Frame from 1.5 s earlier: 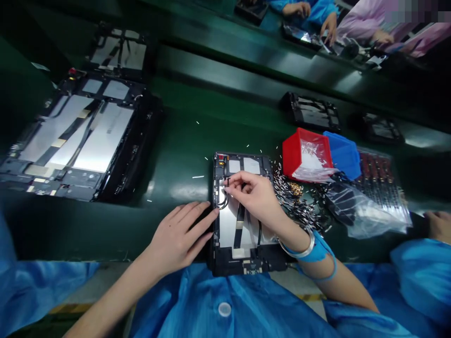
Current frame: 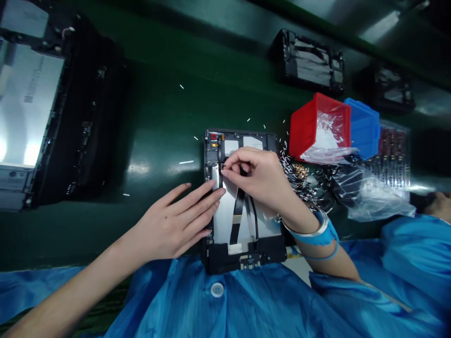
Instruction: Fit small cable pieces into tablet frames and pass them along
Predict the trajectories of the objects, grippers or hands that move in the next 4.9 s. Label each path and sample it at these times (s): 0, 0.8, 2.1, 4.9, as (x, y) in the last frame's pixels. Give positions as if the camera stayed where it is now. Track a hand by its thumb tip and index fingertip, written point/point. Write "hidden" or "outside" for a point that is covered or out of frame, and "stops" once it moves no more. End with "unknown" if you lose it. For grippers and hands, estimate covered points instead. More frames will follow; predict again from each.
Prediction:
black tablet frame stack: (311, 62) (311, 62) (311, 62) (291, 31)
small black cable piece: (220, 178) (225, 176) (218, 175) (245, 186)
left hand: (211, 227)/(220, 203) (209, 208)/(229, 186) (218, 225)/(224, 192) (245, 5)/(246, 8)
right hand: (226, 170)/(226, 175) (287, 174)/(285, 171) (219, 159)/(224, 162) (364, 181)/(357, 176)

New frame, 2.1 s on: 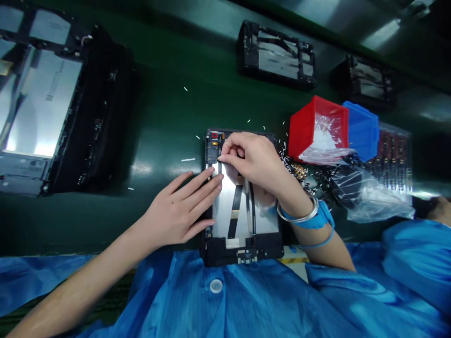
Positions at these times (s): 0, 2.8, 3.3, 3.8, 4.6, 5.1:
black tablet frame stack: (277, 54) (267, 41) (273, 66) (283, 105) (248, 215) (248, 215)
small black cable piece: (218, 171) (243, 182) (243, 182) hidden hidden hidden
small black cable piece: hidden (355, 176) (360, 172) (374, 186) (325, 183) (310, 163)
left hand: (217, 218)/(223, 188) (246, 15)/(247, 18) unknown
right hand: (219, 157)/(224, 159) (361, 182)/(355, 176) (366, 174)/(358, 176) (385, 188)/(372, 186) (344, 189)/(324, 189) (324, 164)/(316, 165)

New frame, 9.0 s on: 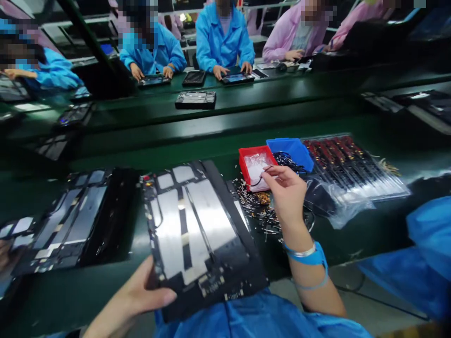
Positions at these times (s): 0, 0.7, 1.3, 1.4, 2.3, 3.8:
black tablet frame stack: (197, 235) (218, 251) stops
small black cable piece: (259, 178) (177, 244) (176, 245) (176, 245) (181, 239) (180, 229)
left hand: (174, 286)/(180, 252) (161, 264)/(167, 268) (172, 253)/(170, 269) (171, 253)/(170, 268) (175, 288)/(183, 255) (174, 281)/(183, 257)
right hand: (261, 173)/(264, 171) (175, 234)/(177, 231) (179, 231)/(179, 233) (179, 231)/(180, 235) (181, 228)/(181, 229) (186, 219)/(183, 224)

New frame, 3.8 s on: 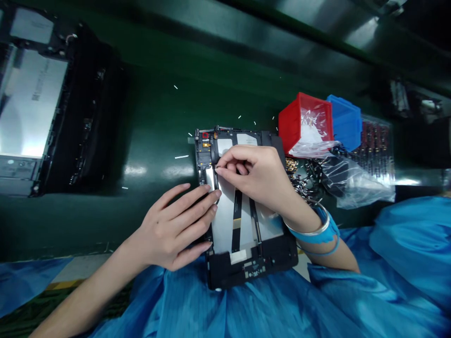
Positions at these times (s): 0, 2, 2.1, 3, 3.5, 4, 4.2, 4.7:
small black cable piece: hidden (344, 171) (357, 176) (319, 155) (300, 155) (289, 152) (292, 151) (321, 137)
left hand: (211, 241)/(218, 214) (228, 38)/outside (259, 71)/(257, 37) (307, 167)/(308, 164) (325, 165)/(297, 167) (294, 157)/(287, 161) (294, 157)/(285, 161) (303, 136)/(287, 143)
right hand: (223, 169)/(220, 174) (348, 171)/(342, 173) (361, 171)/(353, 174) (341, 155)/(322, 156) (306, 157)/(292, 157) (301, 154)/(288, 155) (308, 151)/(293, 155) (335, 137)/(327, 130)

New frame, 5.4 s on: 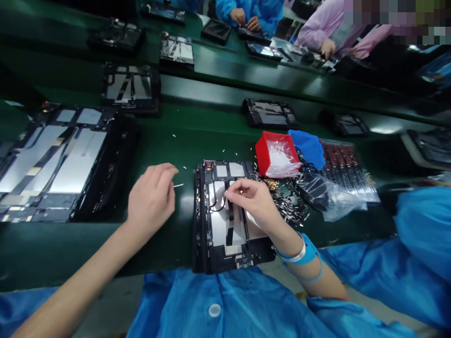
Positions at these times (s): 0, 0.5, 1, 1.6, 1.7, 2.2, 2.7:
small black cable piece: (221, 204) (217, 202) (218, 204) (218, 201) (218, 201) (218, 195) (216, 194)
left hand: (174, 184)/(179, 182) (187, 223)/(207, 211) (190, 223)/(208, 212) (202, 228)/(218, 212) (203, 229)/(219, 213) (203, 229)/(218, 216) (206, 229)/(215, 216)
right hand: (225, 193)/(228, 197) (217, 193)/(219, 196) (218, 191)/(219, 191) (211, 183)/(218, 184) stops

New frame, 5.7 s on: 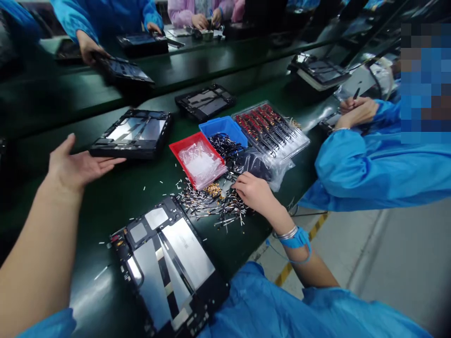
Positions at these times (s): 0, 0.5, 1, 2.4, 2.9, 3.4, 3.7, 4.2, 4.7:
black tablet frame stack: (132, 133) (155, 205) (183, 293) (174, 292) stops
small black cable piece: hidden (235, 185) (211, 208) (148, 224) (170, 193) (127, 299) (137, 297) (141, 291) (142, 286)
right hand: (238, 186)/(233, 192) (239, 184)/(235, 188) (219, 206)/(213, 214) (146, 233)/(141, 234) (173, 193)/(161, 190) (124, 291)/(125, 279) (132, 288)/(134, 278) (142, 273)/(141, 277) (141, 269)/(142, 271)

